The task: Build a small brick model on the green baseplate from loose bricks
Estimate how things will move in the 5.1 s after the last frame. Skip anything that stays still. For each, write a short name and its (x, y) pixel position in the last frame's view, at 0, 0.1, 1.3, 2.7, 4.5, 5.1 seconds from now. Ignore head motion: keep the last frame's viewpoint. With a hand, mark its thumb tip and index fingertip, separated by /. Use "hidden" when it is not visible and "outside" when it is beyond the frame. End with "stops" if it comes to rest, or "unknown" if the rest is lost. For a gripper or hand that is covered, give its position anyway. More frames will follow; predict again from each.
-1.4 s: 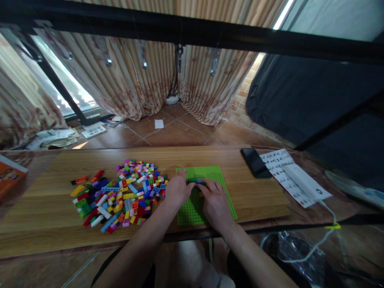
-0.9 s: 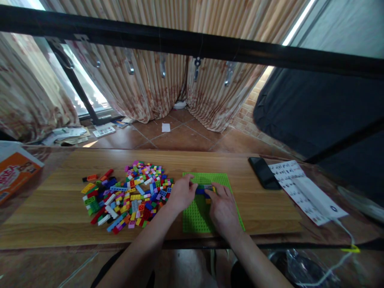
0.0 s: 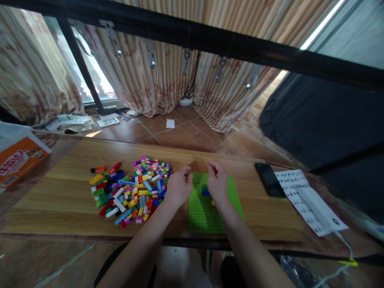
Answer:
yellow brick: (97, 179) (97, 179) (97, 179) (97, 179) hidden (181, 180)
left hand: (189, 176)/(192, 171) (187, 174)/(189, 169) (193, 179)/(195, 174) (205, 187)/(203, 186) (95, 188)/(102, 180) (179, 185)/(179, 176)
right hand: (211, 166)/(206, 163) (208, 165)/(203, 161) (207, 166)/(200, 167) (216, 189)/(216, 188) unknown

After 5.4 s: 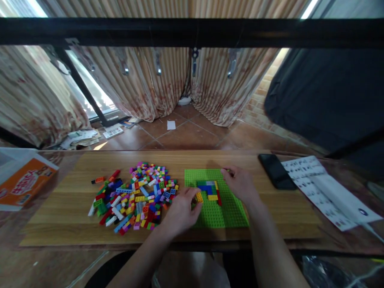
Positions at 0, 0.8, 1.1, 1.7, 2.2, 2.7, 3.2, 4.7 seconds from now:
left hand: (199, 202)/(202, 193) (196, 195)/(202, 184) (197, 193)/(203, 183) (195, 197)/(199, 185) (197, 196)/(200, 184) (197, 194)/(199, 183) (198, 191)/(197, 180) (194, 183)/(197, 183)
right hand: (222, 170)/(221, 171) (209, 180)/(207, 183) (203, 189)/(201, 191) (207, 193)/(205, 192) (209, 189)/(208, 190) (209, 184)/(213, 172) (206, 190)/(210, 175) (214, 172)/(216, 167)

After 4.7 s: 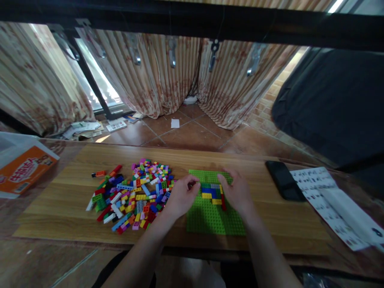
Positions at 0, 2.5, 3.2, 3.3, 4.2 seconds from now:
left hand: (198, 185)/(201, 186) (111, 185)/(127, 176) (121, 176)/(134, 168) (122, 172)/(133, 165) (139, 169)/(147, 158)

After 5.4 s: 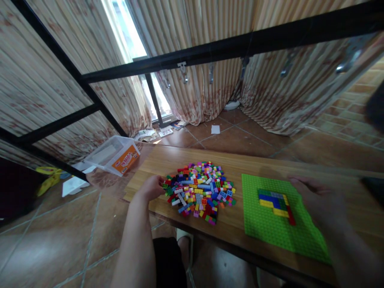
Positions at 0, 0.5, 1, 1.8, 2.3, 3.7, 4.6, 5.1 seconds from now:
red brick: hidden hidden hidden (178, 177) (251, 180) (299, 194) (274, 204) (271, 205)
left hand: (163, 193)/(166, 188) (167, 181)/(168, 181) (173, 195)/(173, 191) (182, 182)/(182, 177) (248, 180)/(248, 175) (254, 207)/(258, 199) (256, 211)/(261, 201) (255, 212)/(259, 204)
right hand: (292, 181)/(289, 179) (286, 178)/(283, 177) (291, 179)/(287, 179) (291, 176)/(288, 176) (247, 183)/(240, 174) (295, 197)/(295, 192) (276, 206)/(272, 205) (272, 206)/(270, 208)

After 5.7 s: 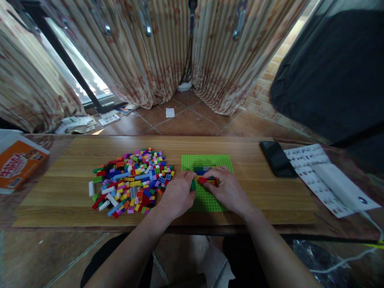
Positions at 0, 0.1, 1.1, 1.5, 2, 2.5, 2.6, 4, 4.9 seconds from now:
red brick: (202, 181) (206, 177) (218, 166) (219, 164) (220, 164) (221, 164) (221, 164) (220, 170) (217, 173)
dark green brick: (193, 185) (194, 184) (200, 186) (203, 184) stops
left hand: (192, 191)/(197, 180) (193, 192)/(198, 179) (197, 192)/(203, 177) (202, 191)/(208, 177) (201, 189)/(206, 174) (194, 182)/(198, 169) (195, 180)/(195, 168) (202, 180)/(196, 166) (201, 179)/(198, 166)
right hand: (204, 182)/(202, 182) (207, 180)/(205, 179) (219, 169)/(216, 166) (221, 168)/(217, 165) (222, 168)/(219, 164) (223, 167)/(220, 163) (223, 167)/(219, 163) (221, 174)/(217, 170) (219, 176)/(216, 173)

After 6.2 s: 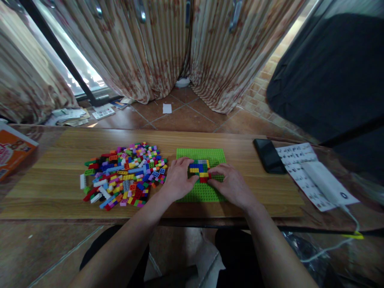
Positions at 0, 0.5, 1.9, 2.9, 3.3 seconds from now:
left hand: (196, 175)/(194, 163) (189, 170)/(193, 161) (201, 181)/(196, 160) (194, 172)/(192, 158) (197, 175)/(193, 161)
right hand: (209, 180)/(206, 175) (211, 174)/(212, 172) (203, 176)/(213, 162) (221, 157)/(221, 155) (206, 159)/(206, 157)

